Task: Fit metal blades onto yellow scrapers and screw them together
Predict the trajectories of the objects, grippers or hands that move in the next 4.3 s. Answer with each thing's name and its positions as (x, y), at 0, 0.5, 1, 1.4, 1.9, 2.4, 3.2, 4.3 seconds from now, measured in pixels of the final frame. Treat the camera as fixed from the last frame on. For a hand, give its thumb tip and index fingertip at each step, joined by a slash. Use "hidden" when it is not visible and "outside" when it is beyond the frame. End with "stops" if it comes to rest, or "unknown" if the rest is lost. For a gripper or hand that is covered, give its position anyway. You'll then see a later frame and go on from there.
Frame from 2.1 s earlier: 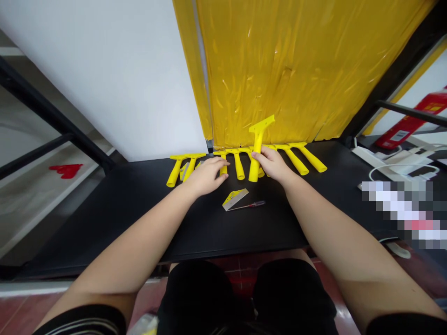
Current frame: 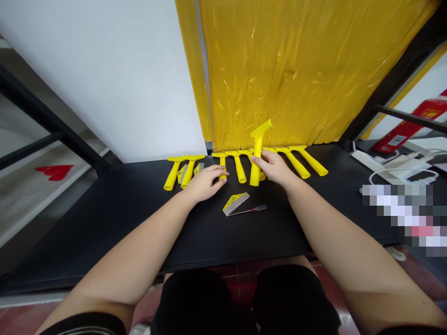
yellow scraper handle: (258, 151) (243, 165) (226, 167) (225, 181) (221, 198) (221, 202) (221, 199) (208, 178)
metal blade with yellow clamp plate: (235, 203) (235, 203) (233, 204) (247, 197) (249, 193) (249, 194) (250, 185) (243, 179)
left hand: (226, 180)/(230, 176) (234, 181)/(236, 169) (225, 175)/(226, 164) (220, 191)/(223, 183) (205, 203)/(213, 200) (206, 208)/(214, 202) (207, 206)/(213, 202) (226, 177)/(225, 174)
right hand: (249, 158)/(254, 163) (234, 173)/(237, 171) (239, 206)/(229, 201) (253, 200)/(248, 194) (258, 196)/(252, 191) (258, 201)/(255, 193) (253, 191)/(255, 186) (244, 182)/(251, 174)

